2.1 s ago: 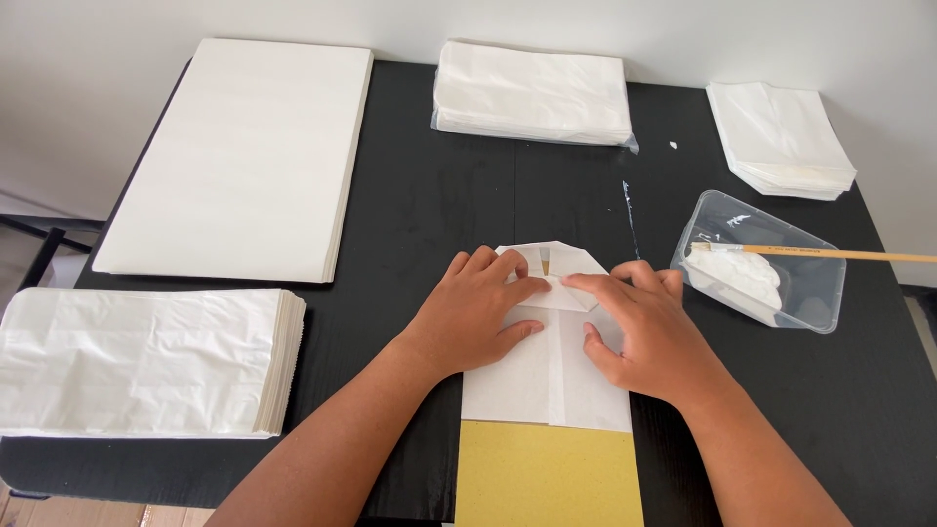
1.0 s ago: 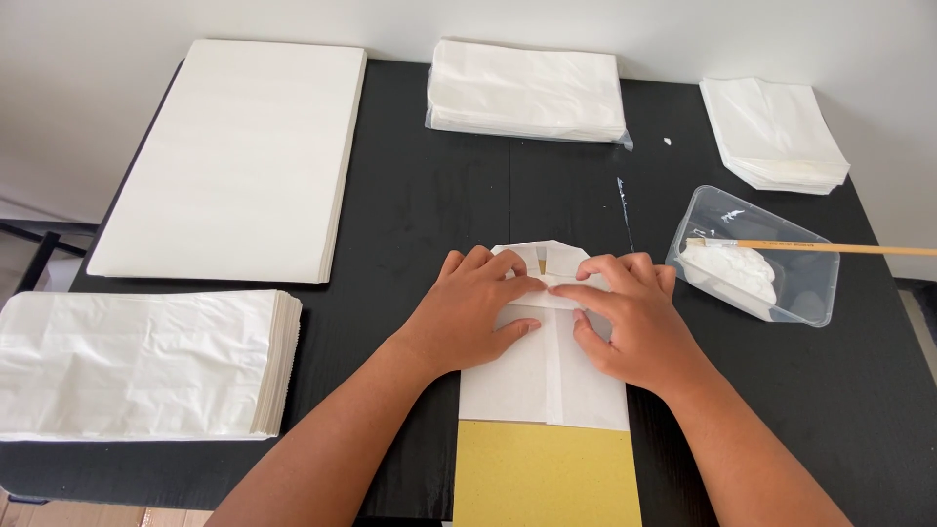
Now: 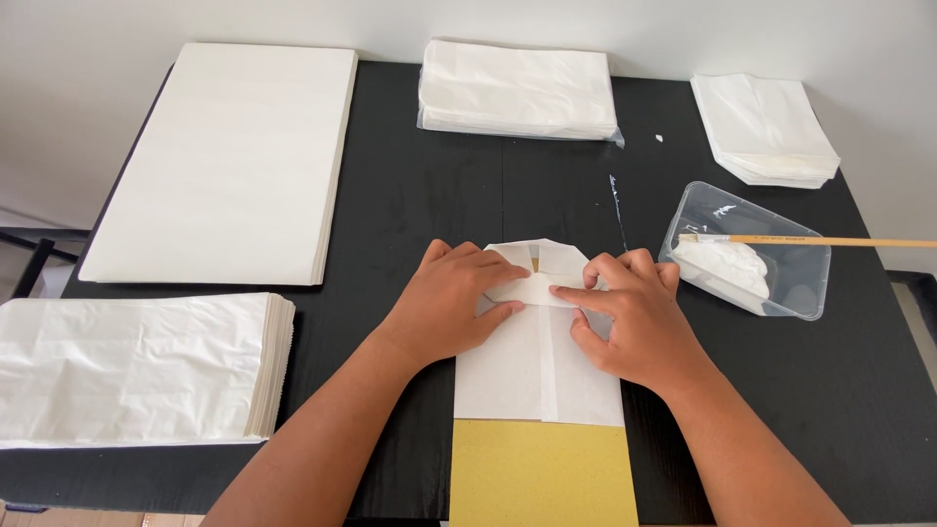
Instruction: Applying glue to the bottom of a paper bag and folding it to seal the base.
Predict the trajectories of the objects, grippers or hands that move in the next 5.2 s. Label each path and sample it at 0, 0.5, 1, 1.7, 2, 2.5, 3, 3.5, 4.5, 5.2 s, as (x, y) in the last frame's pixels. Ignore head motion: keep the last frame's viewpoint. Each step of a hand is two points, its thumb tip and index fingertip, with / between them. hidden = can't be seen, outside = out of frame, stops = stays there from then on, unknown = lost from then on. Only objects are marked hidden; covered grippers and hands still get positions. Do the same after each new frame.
white paper bag with folded base: (537, 335) (536, 335) (537, 335) (538, 334) (539, 334) (537, 333) (537, 332) (538, 335) (537, 356) (540, 345)
left hand: (518, 307)/(522, 278) (513, 290)/(515, 268) (511, 294)/(514, 268) (509, 296)/(511, 262) (503, 302)/(509, 263) (505, 301)/(512, 266) (509, 299)/(518, 284) (505, 286)/(512, 259) (513, 303)/(525, 278) (497, 259)/(506, 233)
right hand: (581, 319)/(563, 304) (562, 295)/(556, 268) (564, 294)/(577, 255) (556, 299)/(552, 273) (546, 319)/(537, 293) (548, 312)/(536, 271) (578, 318)/(577, 314) (566, 318)/(561, 299) (561, 322)/(553, 311) (631, 264)/(623, 252)

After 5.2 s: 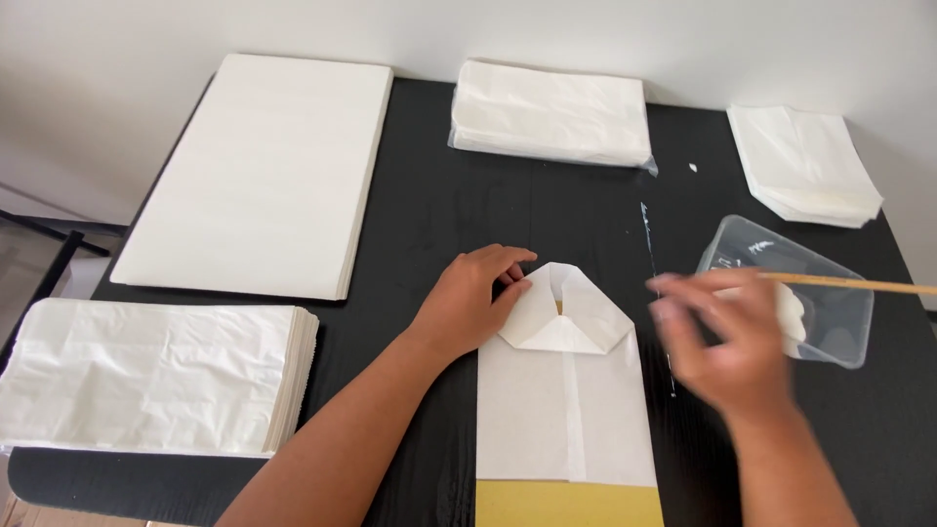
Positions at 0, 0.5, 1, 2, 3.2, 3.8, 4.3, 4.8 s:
wooden-handled glue brush: (837, 283) (837, 283) (892, 281) outside outside outside outside outside
left hand: (525, 284)/(536, 258) (563, 328)/(557, 256) (560, 329)/(543, 277) (555, 344)/(559, 331) (547, 327)/(547, 292) (550, 326)/(551, 288) (532, 330)/(527, 289) (547, 326)/(545, 284)
right hand: (665, 299)/(658, 287) outside (933, 279)/(925, 276) outside outside outside outside outside

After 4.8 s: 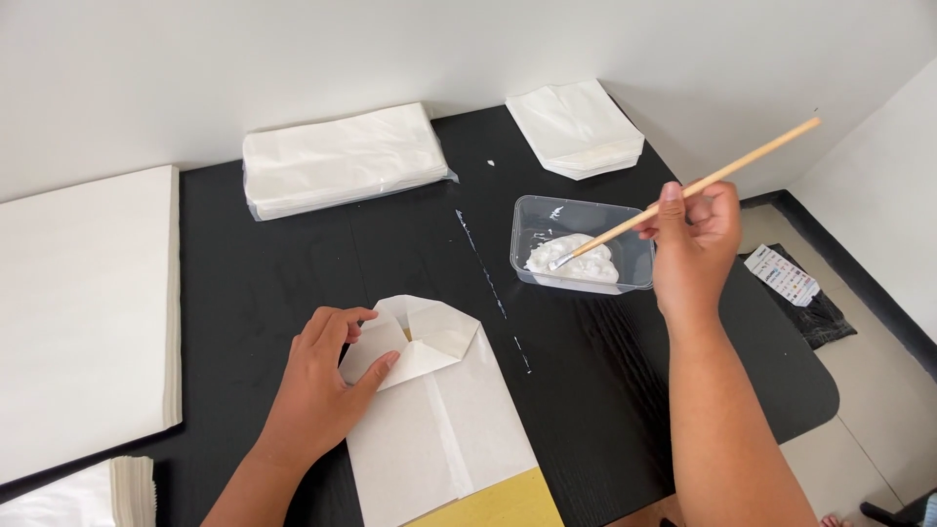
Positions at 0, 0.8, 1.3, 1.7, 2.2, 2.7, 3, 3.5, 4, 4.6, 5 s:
wooden-handled glue brush: (679, 195) (666, 197) (663, 197) (654, 202) (651, 203) (669, 201) (648, 206) (503, 226) (494, 291) (494, 275) (506, 258)
left hand: (390, 358)/(377, 319) (391, 358)/(378, 320) (391, 358)/(379, 321) (391, 359)/(379, 321) (390, 360)/(379, 322) (364, 342)/(359, 317) (351, 338)/(361, 340) (351, 340)/(355, 336) (363, 354)/(362, 332) (349, 352)/(348, 326) (367, 356)/(372, 316)
right hand: (673, 185)/(680, 199) (650, 190)/(659, 205) (644, 193)/(651, 208) (644, 192)/(652, 211) (640, 193)/(649, 210) (674, 184)/(684, 202) (685, 184)/(687, 189) (498, 227)/(497, 197) (465, 304)/(465, 276) (477, 282)/(485, 263) (514, 249)/(521, 234)

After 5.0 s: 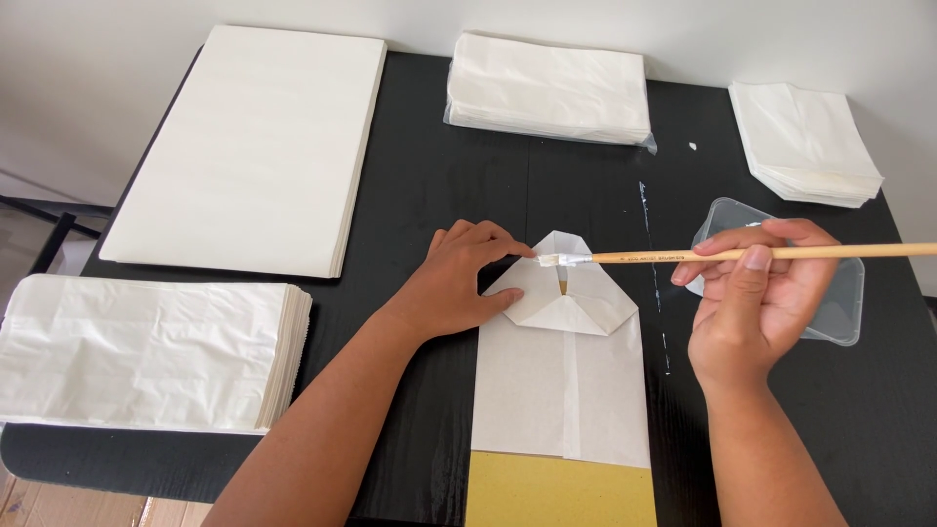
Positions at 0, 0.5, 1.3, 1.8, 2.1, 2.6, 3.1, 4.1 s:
wooden-handled glue brush: (738, 255) (721, 252) (713, 252) (725, 255) (720, 258) (729, 270) (702, 302) (727, 313)
left hand: (517, 292)/(535, 257) (518, 293)/(531, 254) (517, 296)/(526, 251) (521, 292)/(528, 249) (520, 293)/(527, 243) (514, 297)/(523, 241) (514, 297)/(523, 241) (518, 296)/(530, 236)
right hand: (758, 248)/(768, 236) (690, 250)/(699, 239) (688, 252)/(693, 233) (694, 250)/(704, 242) (683, 257)/(694, 247) (705, 265)/(713, 244) (666, 292)/(671, 272) (688, 303)/(707, 289)

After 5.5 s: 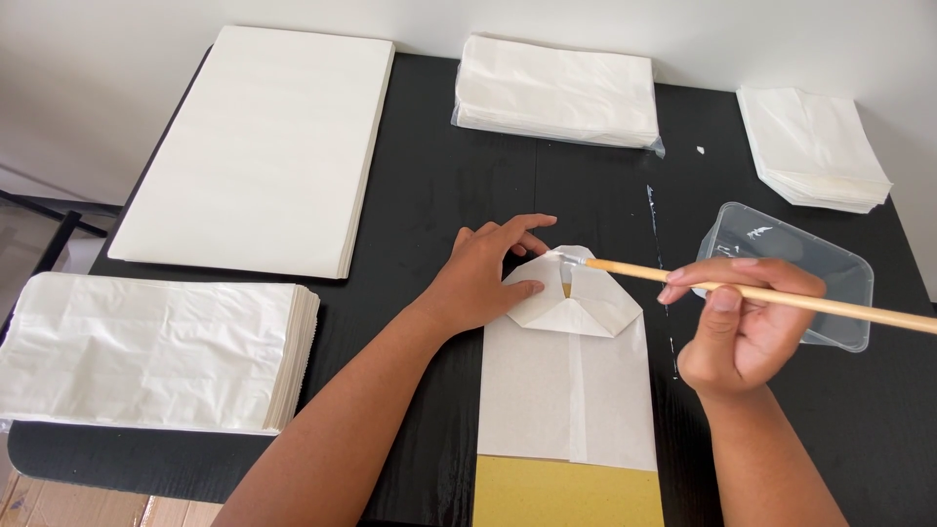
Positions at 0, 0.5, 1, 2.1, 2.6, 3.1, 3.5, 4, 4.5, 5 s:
wooden-handled glue brush: (744, 291) (739, 292) (742, 293) (730, 308) (704, 303) (696, 309) (700, 317) (705, 324) (714, 318) (754, 283)
right hand: (725, 286)/(742, 273) (693, 288)/(705, 273) (703, 286)/(718, 271) (686, 297)/(705, 290) (659, 288)/(669, 289) (650, 295)/(663, 296) (655, 301)/(665, 299) (663, 310)/(667, 291) (671, 302)/(675, 281) (749, 279)/(779, 260)

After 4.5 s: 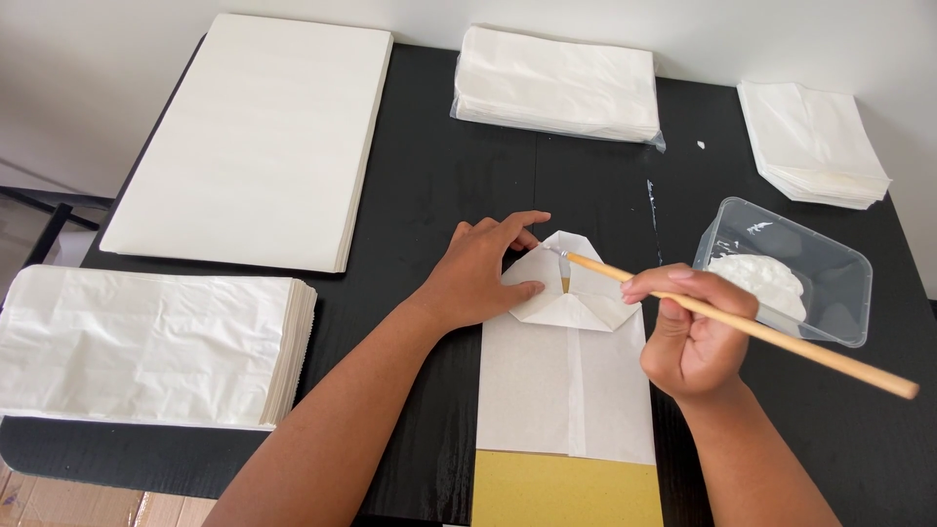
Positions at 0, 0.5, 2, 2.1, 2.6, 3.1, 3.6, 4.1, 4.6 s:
wooden-handled glue brush: (714, 313) (756, 278) (771, 252) (769, 255) stops
left hand: (534, 291)/(543, 220) (539, 290)/(550, 220) (559, 263)/(566, 213) (563, 263)/(567, 212) (566, 258)/(565, 208) stops
right hand: (672, 298)/(676, 277) (751, 275)/(781, 256) (775, 250)/(792, 231) (756, 250)/(768, 235) (759, 250)/(774, 233) (784, 253)/(803, 238) (772, 258)/(793, 241) stops

